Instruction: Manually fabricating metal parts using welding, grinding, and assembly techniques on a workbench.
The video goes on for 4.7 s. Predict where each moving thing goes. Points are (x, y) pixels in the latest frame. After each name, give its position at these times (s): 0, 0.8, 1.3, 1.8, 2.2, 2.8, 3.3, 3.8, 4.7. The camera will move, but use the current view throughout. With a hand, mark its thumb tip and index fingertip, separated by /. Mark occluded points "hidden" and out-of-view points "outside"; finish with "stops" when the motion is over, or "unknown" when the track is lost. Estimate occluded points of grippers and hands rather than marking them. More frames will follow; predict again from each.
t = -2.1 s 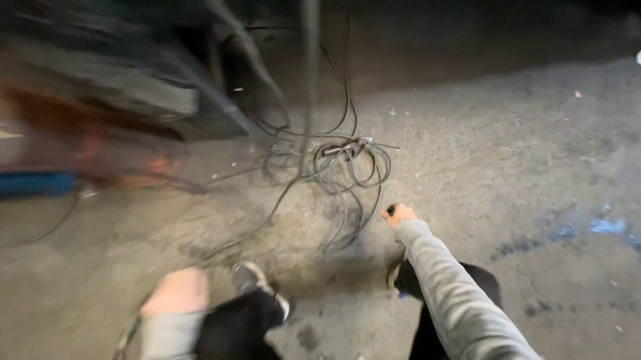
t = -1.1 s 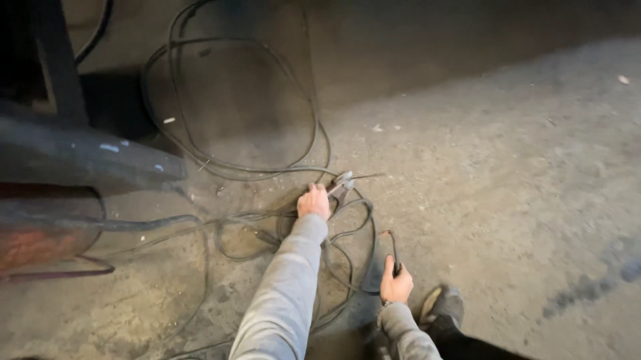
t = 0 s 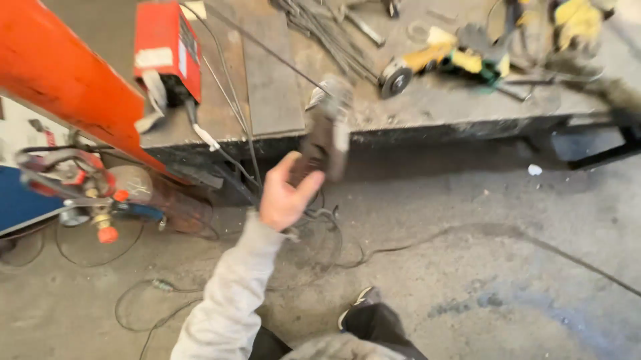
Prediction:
welding electrode holder with rod: (324, 135) (66, 213) (162, 174) outside outside outside outside (52, 173) (94, 176)
black ground cable with bare copper end: hidden (264, 157) (233, 171) (323, 209) (410, 236) (357, 187) (250, 90) (151, 190) (127, 174)
left hand: (319, 179)/(315, 168) (146, 226)/(140, 234) (221, 178)/(210, 192) (71, 135)/(53, 146) outside unknown

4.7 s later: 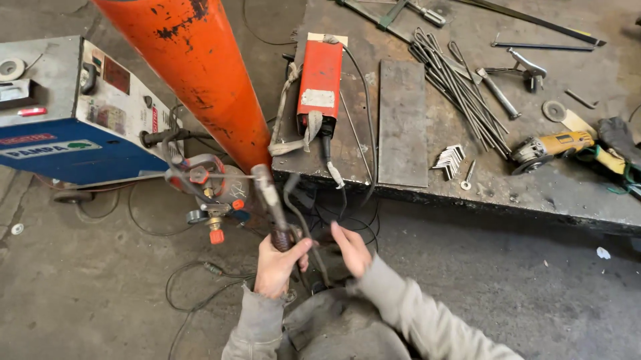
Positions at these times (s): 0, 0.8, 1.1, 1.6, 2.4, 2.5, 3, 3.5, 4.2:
welding electrode holder with rod: (271, 207) (316, 214) (304, 211) (222, 210) (219, 211) (220, 211) (217, 216) (220, 220) (296, 178)
left hand: (306, 240)/(299, 238) (334, 244)/(327, 230) (317, 249)/(312, 236) (248, 239)/(242, 236) (243, 238)/(237, 237) (242, 238)/(237, 237) (238, 244)/(234, 239) (241, 247)/(237, 245) (316, 203)/(303, 196)
right hand: (333, 226)/(321, 240) (320, 195)/(312, 205) (345, 168)/(324, 182) (328, 166)/(338, 170) (329, 159)/(332, 162) (333, 160)/(331, 164) (339, 165)/(328, 170) (337, 160)/(328, 164) (337, 166)/(325, 169)

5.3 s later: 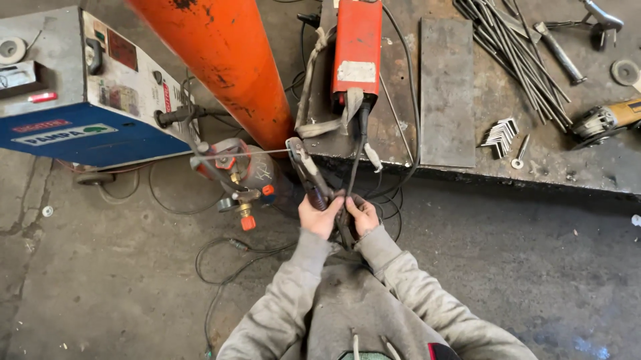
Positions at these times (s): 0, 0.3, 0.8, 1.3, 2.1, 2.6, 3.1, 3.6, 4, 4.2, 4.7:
welding electrode holder with rod: (309, 173) (317, 164) (317, 183) (317, 181) (303, 182) (328, 190) (343, 182) (304, 188) (342, 192) (350, 206) (340, 302)
black ground cable with bare copper end: hidden hidden hidden (377, 170) (450, 159) (419, 184) (388, 209) (390, 203) (391, 197) (443, 191) (578, 165)
left hand: (340, 198)/(332, 194) (346, 184)/(333, 179) (340, 207)/(336, 202) (340, 217)/(333, 214) (338, 207)/(327, 207) (360, 212)/(346, 206) (364, 221)/(354, 205) (355, 224)/(334, 220) (387, 226)/(373, 219) (388, 238)/(378, 233) (344, 350)/(332, 338)
right hand: (349, 198)/(341, 194) (345, 194)/(342, 185) (370, 194)/(368, 183) (390, 190)/(392, 172) (439, 172)/(440, 167) (362, 189)/(343, 189) (386, 182)/(383, 201) (390, 186)/(385, 193) (369, 238)/(361, 229) (422, 202)/(411, 202) (612, 161)/(583, 160)

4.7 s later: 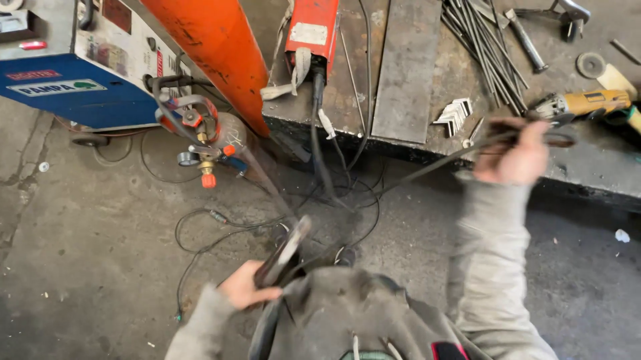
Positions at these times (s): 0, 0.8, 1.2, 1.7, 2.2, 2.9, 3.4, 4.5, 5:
welding electrode holder with rod: (283, 252) (283, 162) (370, 167) (344, 171) (343, 189) (369, 183) (378, 161) (340, 165) (213, 231)
black ground cable with bare copper end: (526, 136) (428, 176) (426, 161) (394, 149) (391, 148) (406, 149) (371, 131) stops
flat rectangular steel plate: (407, 68) (407, 68) (407, 68) (429, 58) (430, 53) stops
left hand: (279, 294)/(270, 284) (312, 189)/(302, 188) (390, 188)/(389, 183) (376, 184)/(373, 182) (377, 191)/(373, 191) (392, 188)/(383, 186) (376, 180)/(367, 165) (335, 177)/(329, 167) (233, 226)/(233, 222)
right hand: (553, 129)/(527, 128) (430, 200)/(424, 196) (409, 192)/(406, 186) (430, 149)/(434, 126) (434, 121)/(388, 126) (458, 113)/(391, 116) (463, 112)/(391, 114) (417, 123)/(394, 117) outside

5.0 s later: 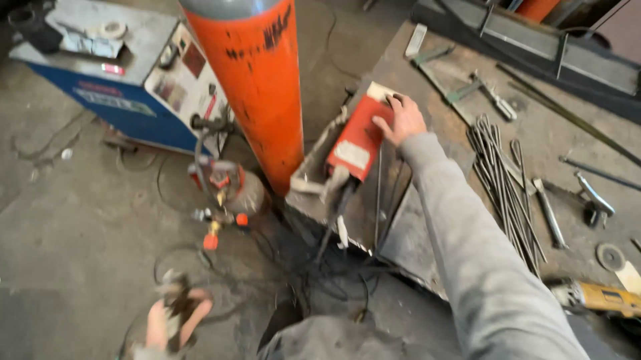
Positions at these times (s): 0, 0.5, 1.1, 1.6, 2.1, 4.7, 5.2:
welding electrode holder with rod: (174, 305) (162, 287) (382, 298) outside outside (412, 281) (439, 335)
small dark welding glass: hidden hidden hidden hidden hidden outside (333, 170)
left hand: (196, 304)/(199, 299) (193, 302)/(190, 294) (348, 321)/(371, 298) (321, 323)/(322, 293) outside (195, 352)/(189, 338) (328, 173)/(319, 152)
right hand: (374, 122)/(390, 98) (357, 115)/(377, 97) (356, 308)/(358, 287) outside outside (377, 293)/(417, 284) (411, 351)/(444, 326)

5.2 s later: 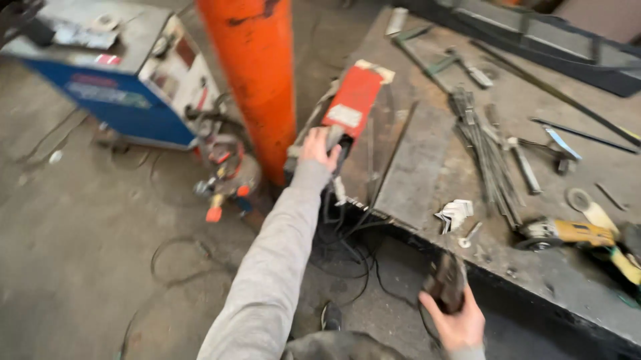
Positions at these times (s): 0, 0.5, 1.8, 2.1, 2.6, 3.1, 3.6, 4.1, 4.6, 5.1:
welding electrode holder with rod: (448, 283) (478, 327) (423, 275) (442, 291) (482, 347) (471, 345) (474, 348) outside (518, 347) (522, 338)
small dark welding glass: (343, 147) hidden (277, 174) (292, 183) hidden hidden hidden (317, 244) (371, 287) (370, 284)
left hand: (339, 150)/(330, 131) (356, 112)/(349, 91) (293, 179)/(285, 166) (304, 184)/(296, 172) (358, 104)/(351, 84) (362, 115)/(357, 90) (363, 116)/(360, 87) (326, 243)/(323, 227) (377, 287)/(378, 273) (383, 291)/(379, 273)
right hand: (424, 300)/(452, 276) (448, 323)/(480, 321) (407, 285)/(422, 269) (419, 304)/(432, 294) (457, 348)/(470, 343) (450, 343)/(460, 344) (453, 344)/(464, 345) outside (503, 347)/outside (506, 333)/(516, 353)

